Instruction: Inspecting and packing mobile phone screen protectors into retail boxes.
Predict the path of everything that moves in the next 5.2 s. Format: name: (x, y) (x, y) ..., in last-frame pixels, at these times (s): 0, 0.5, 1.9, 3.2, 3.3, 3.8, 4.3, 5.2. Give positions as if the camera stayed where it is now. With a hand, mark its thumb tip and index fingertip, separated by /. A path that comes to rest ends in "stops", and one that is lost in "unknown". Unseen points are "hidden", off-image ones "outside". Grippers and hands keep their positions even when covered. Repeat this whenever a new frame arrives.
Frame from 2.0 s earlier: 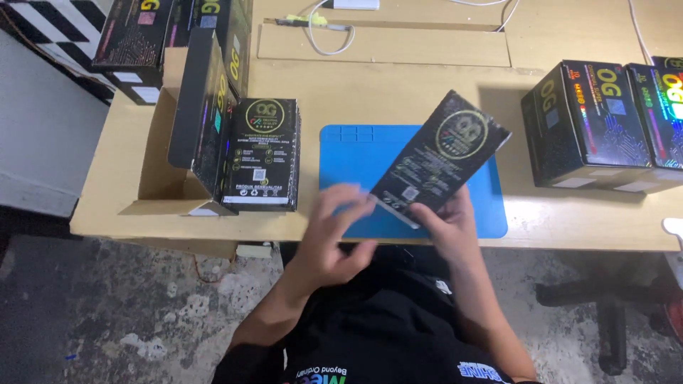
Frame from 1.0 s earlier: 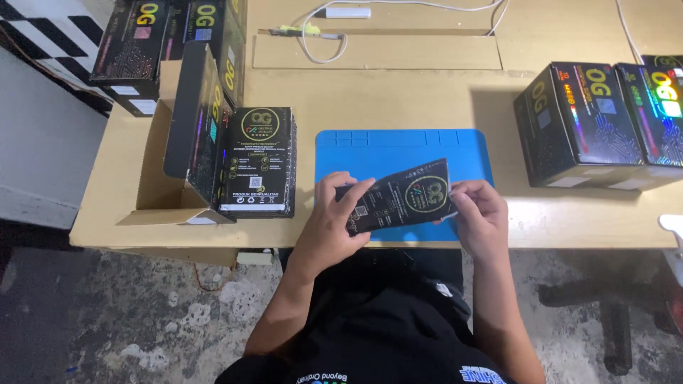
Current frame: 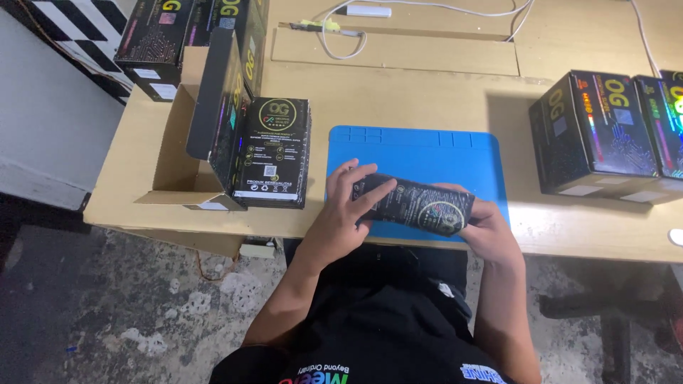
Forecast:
black OG packaging sleeve: (411, 205) (381, 172) (383, 189) stops
dark screen protector with printed film: hidden (470, 179) (416, 197) (406, 184) (406, 183) (409, 183) (410, 184) (411, 192)
left hand: (361, 219)/(395, 186) (349, 203)/(353, 155) (377, 219)/(381, 212) (360, 212)/(361, 181) (358, 206)/(359, 177) (352, 200)/(353, 179) (352, 200)/(355, 177) (358, 204)/(362, 180)
right hand: (439, 222)/(435, 219) (502, 188)/(493, 194) (476, 193)/(483, 181) (445, 235)/(451, 235) (448, 234)/(453, 233) (460, 229)/(461, 232) (461, 226)/(461, 228) (469, 214)/(467, 218)

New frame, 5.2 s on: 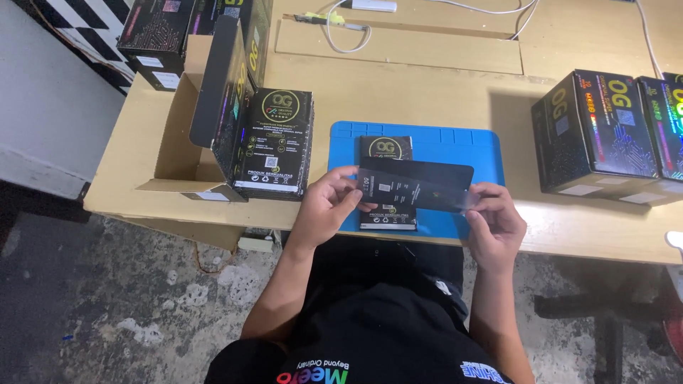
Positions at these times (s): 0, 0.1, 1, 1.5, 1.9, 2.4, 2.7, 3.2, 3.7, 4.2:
dark screen protector with printed film: (415, 185) (415, 185) (413, 187) (412, 196) (409, 208) (409, 209) (413, 212) stops
left hand: (361, 195)/(365, 171) (362, 195)/(366, 171) (358, 197)/(365, 174) (351, 201)/(357, 174) (353, 220)/(372, 187) (358, 215)/(379, 193) (360, 207)/(374, 199) (362, 195)/(380, 195) stops
right hand: (472, 209)/(470, 212) (471, 208)/(470, 211) (476, 203)/(471, 209) (474, 212)/(470, 218) (470, 222)/(467, 225) (471, 222)/(468, 224) (475, 220)/(471, 223) (480, 214)/(476, 219) (480, 206)/(475, 210) (482, 200)/(479, 202)

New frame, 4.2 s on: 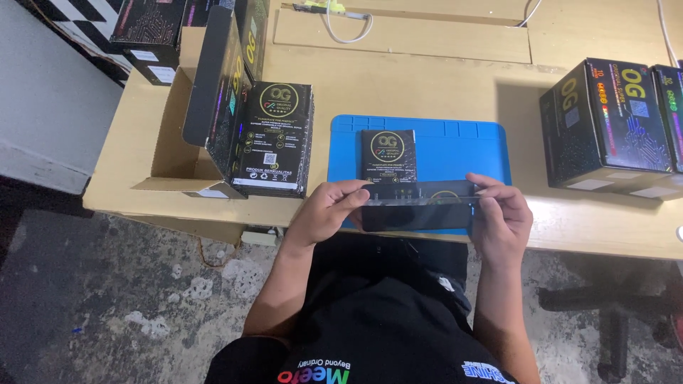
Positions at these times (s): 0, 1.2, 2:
dark screen protector with printed film: (416, 207) (405, 185) (393, 159)
left hand: (365, 192)/(381, 192) (363, 188)/(376, 181) (365, 202)/(359, 183)
right hand: (486, 195)/(483, 198) (496, 196)/(493, 202) (408, 196)/(410, 146)

